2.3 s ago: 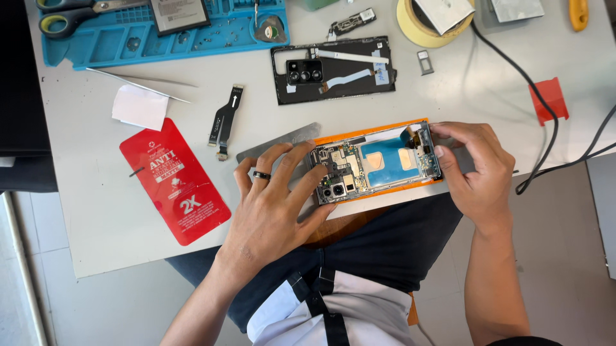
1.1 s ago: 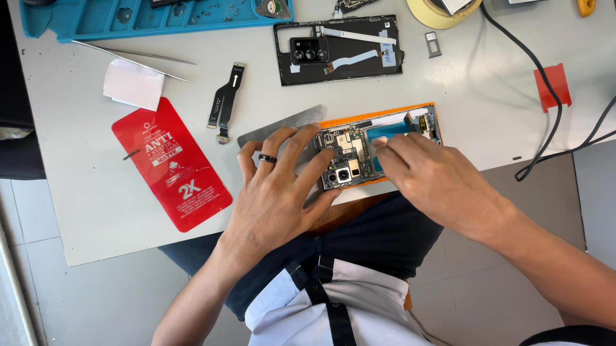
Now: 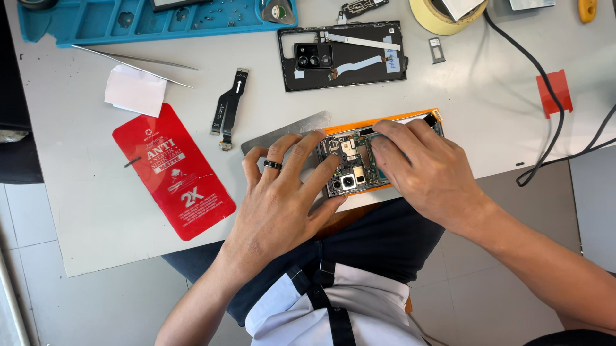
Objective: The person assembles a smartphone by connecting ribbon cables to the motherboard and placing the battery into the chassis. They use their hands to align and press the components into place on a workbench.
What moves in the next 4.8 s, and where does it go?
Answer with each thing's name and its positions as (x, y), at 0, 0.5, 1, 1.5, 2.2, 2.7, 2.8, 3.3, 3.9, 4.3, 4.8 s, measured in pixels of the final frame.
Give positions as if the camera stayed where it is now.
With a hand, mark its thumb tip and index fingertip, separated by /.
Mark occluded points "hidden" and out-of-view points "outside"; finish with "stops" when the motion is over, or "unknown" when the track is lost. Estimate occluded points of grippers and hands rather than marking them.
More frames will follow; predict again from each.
blue protective film: (379, 161) (387, 162) (391, 162) (403, 160) (363, 220) (334, 265) (281, 235) (174, 185) (163, 181) (165, 181) (183, 174)
left hand: (346, 194)/(334, 160) (346, 194)/(334, 160) (348, 193)/(333, 163) (349, 192)/(333, 162) (348, 203)/(337, 166) (311, 253)/(320, 250) (242, 229)/(252, 220) (148, 161)/(148, 155) (152, 171)/(132, 160) (155, 170)/(134, 158) (175, 170)/(151, 152)
right hand: (384, 136)/(381, 141) (379, 143)/(384, 138) (407, 128)/(407, 140) (432, 164)/(428, 167) (344, 288)/(342, 289) (365, 263)/(357, 255) (411, 233)/(397, 222) (474, 143)/(450, 129) (434, 94)/(404, 82) (424, 75)/(404, 59) (544, 18)/(528, 7)

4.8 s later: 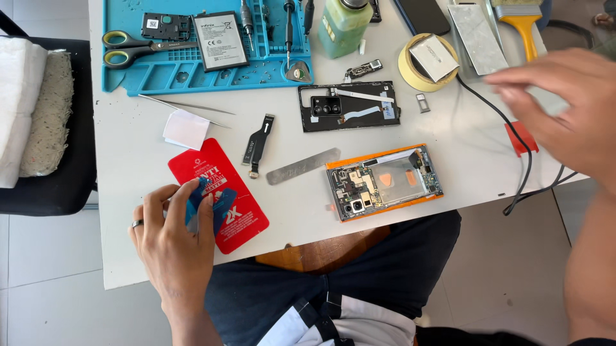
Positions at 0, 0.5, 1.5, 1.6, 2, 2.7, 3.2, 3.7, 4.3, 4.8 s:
black ribbon cable with white arrow: (257, 145) (257, 145) (257, 145) (257, 145) (242, 156) (438, 177) (259, 167) (250, 168) stops
silver-white phone battery: (434, 59) (434, 59) (434, 59) (434, 59) (434, 59) (434, 59) (434, 59) (435, 55) (435, 52) (425, 107)
left hand: (208, 198)/(190, 182) (210, 202)/(186, 184) (202, 200)/(191, 185) (203, 200)/(190, 184) (198, 196)/(194, 188) (190, 198)/(190, 189) (201, 207)/(204, 200) (186, 212)/(184, 211) (191, 207)/(187, 207) (191, 205)/(194, 209)
right hand: (494, 87)/(482, 80) (387, 74)/(382, 71) (270, 139)/(255, 130) (259, 135)/(245, 131) (244, 135)/(250, 141) (452, 170)/(433, 164) (288, 157)/(249, 148) (384, 85)/(370, 76) (430, 69)/(448, 29) unknown

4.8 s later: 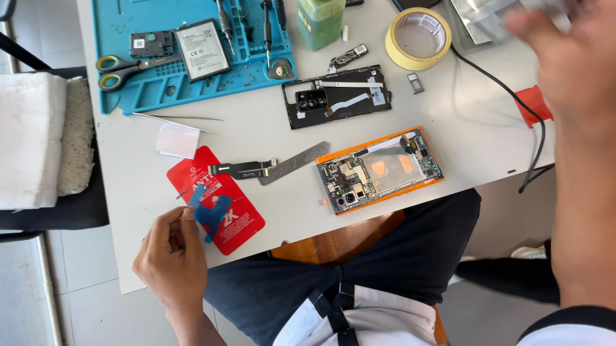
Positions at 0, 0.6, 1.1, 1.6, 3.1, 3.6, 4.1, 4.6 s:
silver-white phone battery: (410, 88) (393, 186) (365, 191) (383, 179) (384, 170) stops
left hand: (185, 211)/(189, 214) (217, 231)/(218, 231) (306, 213)/(303, 197) (320, 206)/(317, 193) (349, 211)/(316, 160) (350, 213)/(317, 159) (350, 211)/(316, 160) (347, 216)/(323, 159)

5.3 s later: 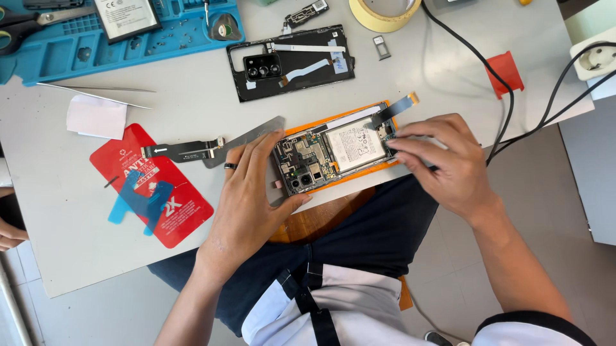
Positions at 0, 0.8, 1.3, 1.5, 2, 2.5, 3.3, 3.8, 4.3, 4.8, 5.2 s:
black ribbon cable with white arrow: (183, 152) (183, 152) (183, 152) (183, 152) (183, 152) (183, 152) (183, 152) (183, 152) (183, 152) (174, 134) (267, 154)
left hand: (306, 196)/(281, 134) (307, 199)/(282, 132) (309, 196)/(280, 135) (308, 195)/(280, 135) (309, 198)/(282, 134) (309, 197)/(282, 131) (307, 197)/(281, 131) (306, 199)/(278, 133) (304, 205)/(266, 141) (200, 247)/(178, 217) (199, 239)/(173, 202)
right hand: (396, 150)/(391, 143) (382, 158)/(381, 138) (382, 159)/(382, 135) (383, 159)/(381, 138) (380, 160)/(376, 139) (381, 153)/(379, 138) (427, 133)/(422, 118) (414, 84)/(408, 63) (250, 101)/(250, 86) (199, 149)/(207, 142) (298, 176)/(307, 164)

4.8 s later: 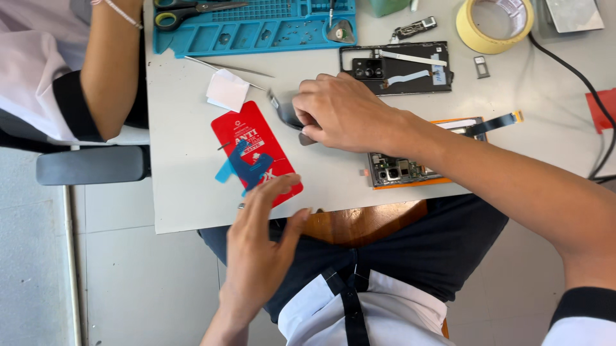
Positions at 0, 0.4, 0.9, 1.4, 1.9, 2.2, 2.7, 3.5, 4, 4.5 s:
black ribbon cable with white arrow: (288, 113) (401, 134) (476, 160) (469, 150) (473, 151) (475, 153) (479, 154) hidden hidden hidden
left hand: (306, 210)/(294, 180) (323, 198)/(308, 162) (466, 138)/(458, 142) (462, 152)/(456, 143) (490, 144)/(482, 146) (481, 134)/(485, 151) (479, 142)/(489, 156) (488, 138)/(485, 158) (493, 135)/(490, 150) (485, 145)/(493, 146)
right hand: (303, 131)/(313, 125) (423, 158)/(432, 150) (492, 176)/(486, 164) (495, 144)/(502, 139) (498, 142)/(501, 128) (501, 136)/(506, 126) (522, 133)/(514, 131) (525, 137)/(516, 139) (515, 153)/(512, 149) (516, 151)/(510, 150)

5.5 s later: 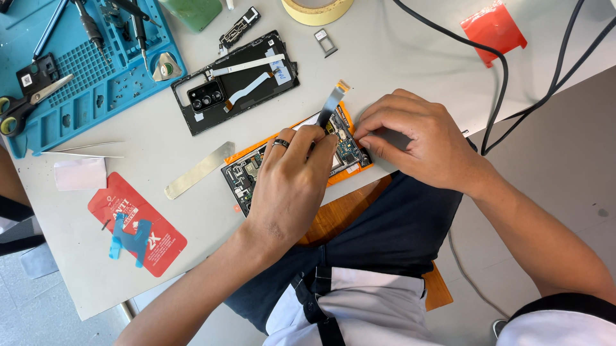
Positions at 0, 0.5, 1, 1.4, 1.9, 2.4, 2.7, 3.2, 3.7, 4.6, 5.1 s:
open smartphone chassis with orange edges: (296, 162) (296, 162) (295, 160) (295, 165) (298, 161) (304, 168) (292, 159) (316, 173) (308, 154) (249, 183) (268, 174)
black ribbon cable with white arrow: hidden hidden (306, 151) (317, 151) (332, 152) (344, 162) (325, 164) (321, 174) (299, 161) (286, 168) (300, 144)
left hand: (314, 140)/(327, 152) (322, 142)/(332, 138) (330, 183)/(322, 138) (330, 183)/(307, 135) (318, 182)/(303, 142) (314, 226)/(309, 187) (280, 177)/(275, 151) (288, 160)/(292, 161) (274, 143)/(285, 122) (191, 206)/(202, 196) (268, 225)/(213, 168)
right hand: (358, 136)/(358, 138) (359, 137)/(357, 138) (348, 175)/(344, 125) (351, 197)/(331, 115) (353, 192)/(324, 133) (363, 213)/(346, 137) (346, 226)/(336, 169) (326, 210)/(325, 215) (300, 215)/(295, 227) (262, 178)/(254, 168) (254, 168)/(252, 152)

